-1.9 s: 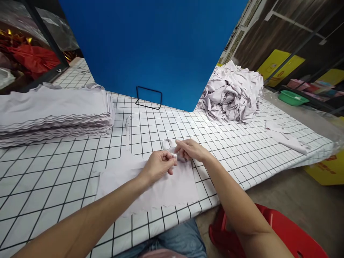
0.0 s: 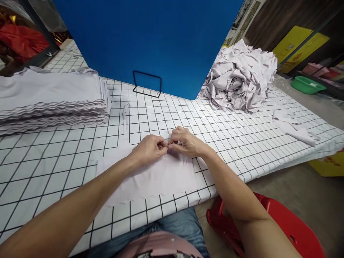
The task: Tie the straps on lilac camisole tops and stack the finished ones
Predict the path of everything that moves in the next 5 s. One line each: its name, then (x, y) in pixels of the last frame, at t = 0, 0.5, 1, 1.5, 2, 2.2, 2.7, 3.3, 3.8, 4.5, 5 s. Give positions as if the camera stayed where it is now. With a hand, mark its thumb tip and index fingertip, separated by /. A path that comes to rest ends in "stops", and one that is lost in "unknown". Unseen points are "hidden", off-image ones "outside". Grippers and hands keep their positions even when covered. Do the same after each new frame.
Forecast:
left hand: (168, 150)/(166, 152) (166, 154)/(165, 158) (167, 159)/(164, 157) (168, 158)/(164, 160) (169, 157)/(164, 160) (171, 157)/(165, 160) (170, 158)/(166, 161) (169, 158)/(165, 160) (171, 157)/(173, 142) (175, 159)/(175, 143) (127, 154)/(136, 141)
right hand: (169, 147)/(169, 147) (169, 159)/(167, 152) (168, 151)/(168, 154) (167, 153)/(167, 154) (168, 154)/(168, 156) (170, 154)/(168, 155) (168, 153)/(173, 157) (170, 124)/(173, 122) (165, 126)/(175, 126) (169, 132)/(164, 127) (112, 120)/(119, 121)

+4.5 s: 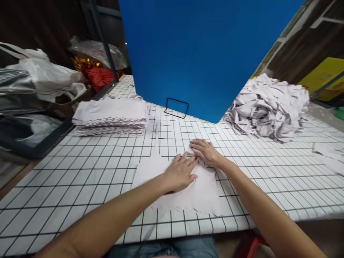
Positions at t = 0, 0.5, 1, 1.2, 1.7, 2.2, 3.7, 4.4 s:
lilac camisole top: (176, 183) (167, 183) (167, 187) (168, 187) (166, 187) (165, 187) (169, 187) (169, 188)
left hand: (199, 177)/(199, 161) (159, 163)/(165, 153) (157, 163)/(161, 158) (154, 161)/(159, 159) (152, 156)/(160, 144) (157, 159)/(158, 159) (160, 170)/(157, 173) (160, 169)/(158, 173)
right hand: (194, 149)/(189, 145) (149, 133)/(154, 134) (160, 166)/(159, 165) (154, 161)/(163, 162) (155, 169)/(164, 170) (157, 154)/(162, 157) (161, 166)/(164, 169) (161, 166)/(165, 168)

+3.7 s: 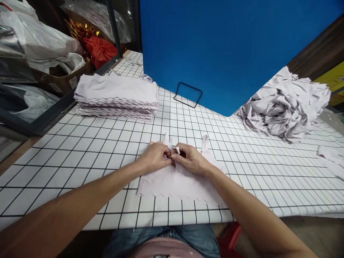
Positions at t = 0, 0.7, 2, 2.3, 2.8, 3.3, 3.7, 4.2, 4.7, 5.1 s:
bunch of crumpled lilac camisoles: hidden hidden hidden hidden hidden hidden (265, 115) (275, 129) (282, 166) (290, 174)
left hand: (171, 159)/(168, 162) (172, 159)/(169, 162) (173, 160)/(170, 161) (174, 160)/(170, 161) (168, 158)/(178, 143) (216, 135)/(227, 127) (258, 125)/(261, 114) (258, 137)/(259, 138) (254, 181)/(260, 174) outside/(319, 99)
right hand: (174, 156)/(177, 159) (174, 155)/(177, 158) (174, 129)/(171, 134) (168, 125)/(170, 132) (184, 137)/(185, 133) (267, 123)/(293, 123) (267, 123)/(282, 118) (268, 142)/(268, 137) (275, 184)/(279, 168) (246, 173)/(249, 161)

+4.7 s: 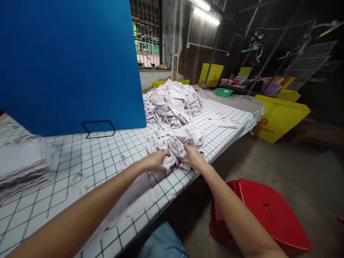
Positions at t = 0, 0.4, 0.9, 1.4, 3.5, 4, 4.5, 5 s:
lilac camisole top: hidden (145, 160) (117, 166) (119, 168) (58, 195) (97, 201) (80, 207) (103, 214)
bunch of crumpled lilac camisoles: (176, 145) (180, 149) (187, 146) (168, 156) stops
left hand: (165, 169)/(170, 159) (131, 104)/(129, 112) (40, 131)/(43, 131) outside unknown
right hand: (179, 160)/(179, 148) (162, 166)/(162, 155) (156, 153)/(161, 146) (131, 151)/(130, 154) (124, 143)/(134, 145) (111, 169)/(119, 174) (118, 163)/(123, 164) (148, 205)/(147, 191)

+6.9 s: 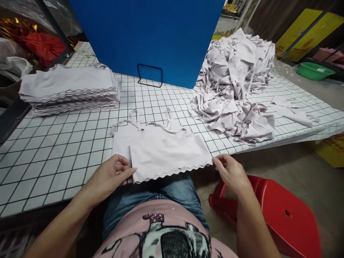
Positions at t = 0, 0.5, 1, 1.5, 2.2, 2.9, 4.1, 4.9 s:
lilac camisole top: (168, 151) (169, 153) (161, 145) (152, 103) (151, 138) (152, 141) (153, 145) (152, 142)
left hand: (139, 168)/(128, 166) (143, 171)/(132, 178) (114, 119)/(118, 129) unknown
right hand: (213, 158)/(214, 162) (208, 158)/(210, 165) (216, 113)/(217, 123) (186, 99)/(187, 106) (187, 143)/(194, 151) (188, 140)/(191, 144) (167, 92)/(168, 96) (183, 126)/(177, 123)

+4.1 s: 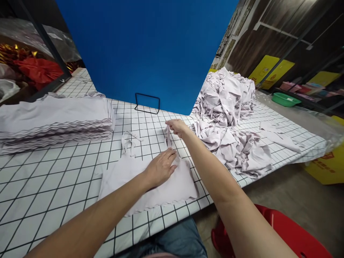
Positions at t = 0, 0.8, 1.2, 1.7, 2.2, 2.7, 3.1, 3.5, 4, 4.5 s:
left hand: (176, 165)/(177, 156) (177, 157)/(179, 155) (181, 163)/(179, 164) (177, 159)/(174, 163) (175, 157)/(175, 156) (172, 159)/(170, 163) (168, 164)/(166, 168) (169, 168)/(165, 167) (168, 167)/(167, 168) (168, 167)/(167, 170)
right hand: (166, 122)/(166, 125) (185, 162)/(178, 158) (182, 155)/(175, 150) (176, 143)/(173, 134) (173, 153)/(172, 152) (171, 157)/(170, 155) (169, 163)/(168, 162) (170, 161)/(169, 162) (168, 164)/(168, 165) (169, 165)/(167, 166)

